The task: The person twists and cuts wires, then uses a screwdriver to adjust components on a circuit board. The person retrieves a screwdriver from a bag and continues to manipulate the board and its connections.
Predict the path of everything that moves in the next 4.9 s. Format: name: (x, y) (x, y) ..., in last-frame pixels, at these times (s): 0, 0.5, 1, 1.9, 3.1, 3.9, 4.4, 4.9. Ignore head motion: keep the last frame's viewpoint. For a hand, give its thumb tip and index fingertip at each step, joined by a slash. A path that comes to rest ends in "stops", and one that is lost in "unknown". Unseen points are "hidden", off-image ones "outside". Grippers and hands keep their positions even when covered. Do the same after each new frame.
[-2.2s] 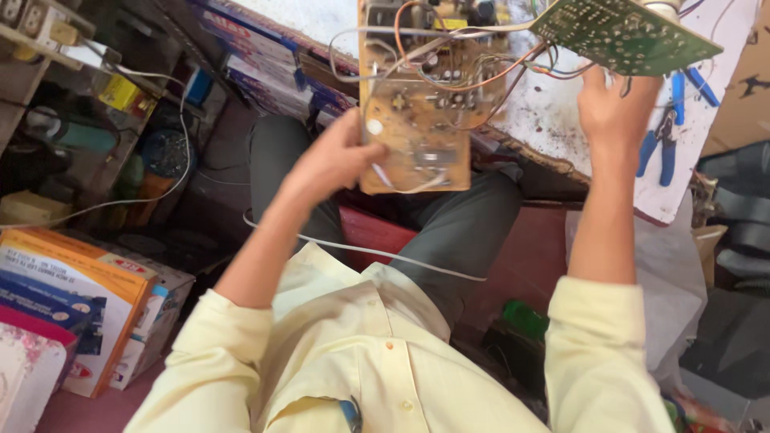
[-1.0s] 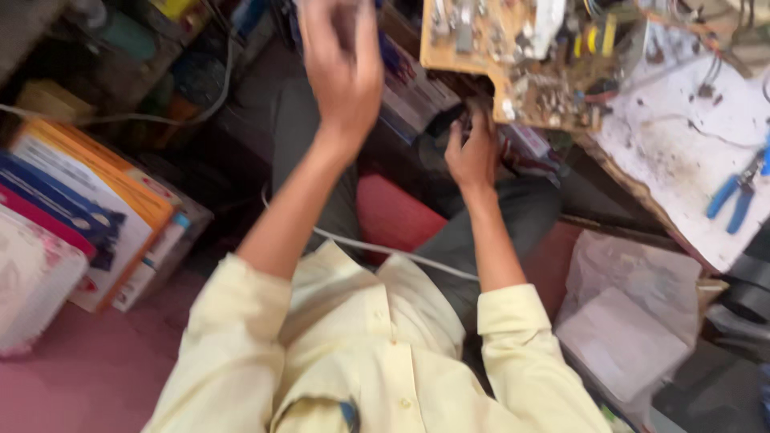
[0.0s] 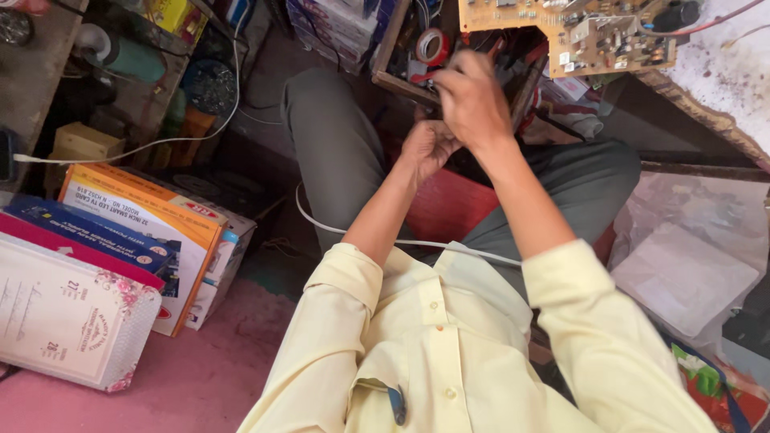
wooden tool drawer: (463, 58) (465, 64) (463, 82) (460, 83) hidden hidden hidden hidden
left hand: (451, 125)/(431, 98) (450, 122)/(439, 103) (450, 118)/(448, 117) (442, 146)/(449, 142) (385, 28)/(425, 25) (399, 64)/(412, 69) (426, 154)/(444, 151) (676, 310)/(641, 281)
right hand: (442, 88)/(440, 82) (439, 100)/(428, 88) (517, 102)/(533, 95) (501, 122)/(516, 103) (592, 351)/(595, 350) outside unknown

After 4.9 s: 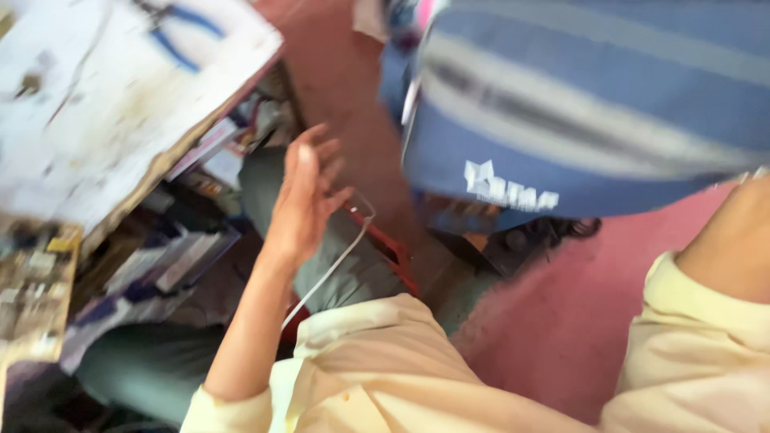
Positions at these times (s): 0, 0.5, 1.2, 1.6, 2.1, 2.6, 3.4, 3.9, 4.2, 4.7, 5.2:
tan circuit board: (30, 286) (30, 286) (30, 286) (30, 286) (30, 286) (30, 286) (30, 286) (30, 286) (30, 286) outside outside
blue zippered bag: (590, 108) (349, 178) (364, 197) (367, 197) (374, 205) (361, 200) (407, 144) (570, 72) stops
orange toothbrush: hidden hidden hidden hidden hidden hidden hidden hidden hidden (505, 22) (171, 206)
left hand: (302, 151)/(321, 131) (237, 239)/(199, 199) (328, 274)/(253, 214) (328, 285)/(253, 230) (332, 285)/(264, 216) (330, 280)/(256, 215) (326, 246)/(216, 179) (204, 233)/(188, 213) (156, 251)/(137, 236) (129, 248)/(132, 232) (138, 241)/(140, 226)
right hand: (713, 119)/(724, 105) (449, 158)/(456, 150) (385, 192)/(341, 155) (355, 181)/(321, 164) (308, 215)/(292, 203) (485, 245)/(443, 180) (493, 136)/(511, 127) outside outside (493, 27)/(490, 32) (202, 215)/(182, 201)

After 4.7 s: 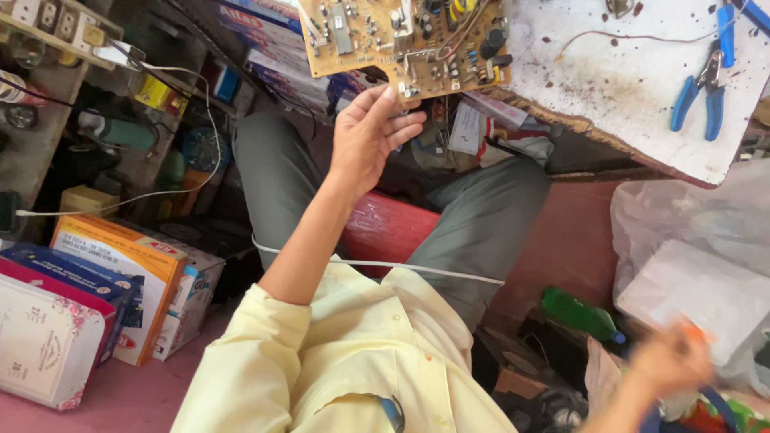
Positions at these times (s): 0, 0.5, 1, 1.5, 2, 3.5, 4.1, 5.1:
tan circuit board: (407, 32) (385, 21) (382, 11) (380, 7) (380, 5) outside (372, 10) (363, 23)
orange toothbrush: (691, 334) (460, 128) (421, 113) (421, 126) (468, 151) (486, 130) (436, 80) (424, 108)
left hand: (387, 93)/(399, 88) (388, 95)/(401, 90) (390, 92)/(401, 89) (390, 91)/(400, 87) (387, 95)/(400, 90) (387, 101)/(400, 90) (392, 101)/(405, 98) (389, 102)/(399, 104)
right hand: (681, 325)/(672, 323) (463, 160)/(470, 137) (419, 132)/(420, 115) (420, 135)/(424, 126) (473, 163)/(483, 156) (488, 135)/(492, 128) (464, 99)/(438, 83) (436, 128)/(435, 116)

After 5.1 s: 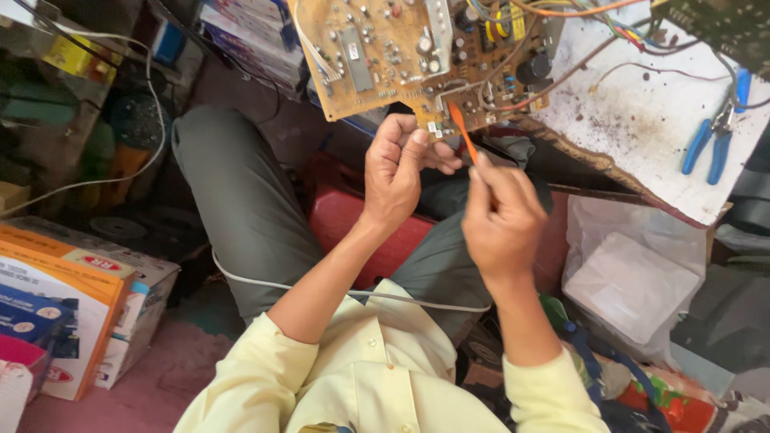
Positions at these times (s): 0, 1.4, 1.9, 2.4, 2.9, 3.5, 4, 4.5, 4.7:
tan circuit board: (423, 51) (433, 47) (439, 56) (425, 54) (421, 40) (425, 38) (415, 40) (412, 48) (417, 43)
orange toothbrush: (469, 147) (490, 183) (483, 174) (507, 164) (463, 171) (426, 152) (342, 160) (356, 156) (359, 147)
left hand: (420, 130)/(429, 131) (425, 126)/(437, 124) (428, 132)/(432, 133) (413, 130)/(422, 133) (399, 120)/(427, 132) (318, 110)/(352, 92) (312, 100)/(347, 88) (265, 107)/(354, 95) (322, 117)/(360, 103)
right hand: (481, 171)/(483, 159) (494, 198)/(499, 195) (490, 183)/(492, 181) (510, 165)/(508, 173) (468, 182)/(470, 172) (433, 169)/(440, 165) (365, 156)/(376, 181) (366, 169)/(371, 170) (370, 165)/(367, 158)

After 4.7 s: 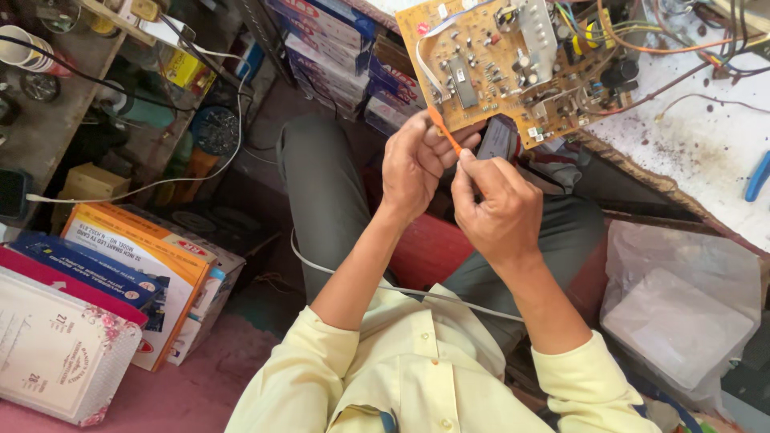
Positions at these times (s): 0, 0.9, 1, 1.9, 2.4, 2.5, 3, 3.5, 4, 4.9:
tan circuit board: (515, 63) (528, 60) (532, 63) (515, 58) (523, 57) (523, 56) (519, 56) (512, 61) stops
orange toothbrush: (457, 149) (456, 130) (455, 120) (497, 112) (481, 101) (480, 89) (487, 115) (566, 179) (575, 170) (571, 159)
left hand: (417, 121)/(450, 111) (442, 151)/(462, 123) (445, 149)/(465, 129) (451, 113)/(475, 105) (460, 113)/(475, 115) (458, 115)/(473, 115) (456, 114)/(469, 119) (448, 108)/(464, 98) (527, 141)/(528, 128) (520, 138)/(527, 123)
right hand: (464, 166)/(464, 160) (455, 139)/(459, 141) (449, 133)/(453, 139) (498, 132)/(502, 130) (482, 113)/(489, 109) (481, 113)/(486, 108) (485, 116)/(489, 111) (563, 194)/(570, 192) (573, 182)/(581, 178) (572, 176)/(579, 178)

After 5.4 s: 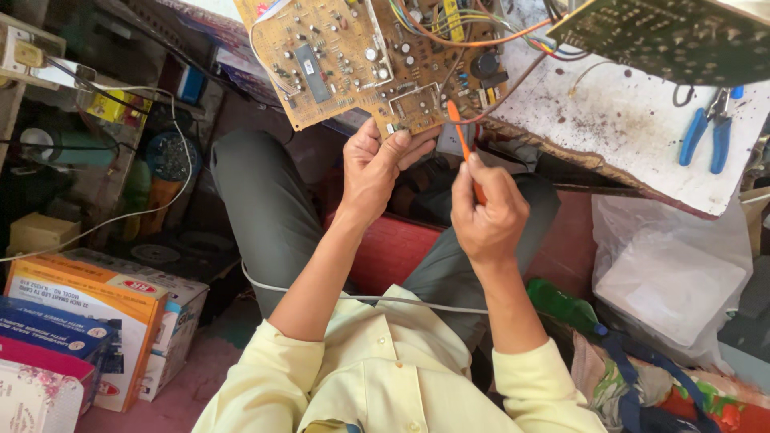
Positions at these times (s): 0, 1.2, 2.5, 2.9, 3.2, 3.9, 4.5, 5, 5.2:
orange toothbrush: (467, 153) (458, 146) (520, 173) (499, 168) (459, 138) (464, 129) (458, 125) (513, 176) (476, 183)
right hand: (465, 166)/(472, 162) (453, 156)/(458, 166) (522, 179)/(528, 175) (500, 179)/(513, 169) (460, 150)/(465, 160) (464, 144)/(469, 144) (459, 138)/(464, 140) (514, 185)/(523, 176) (478, 190)/(487, 179)

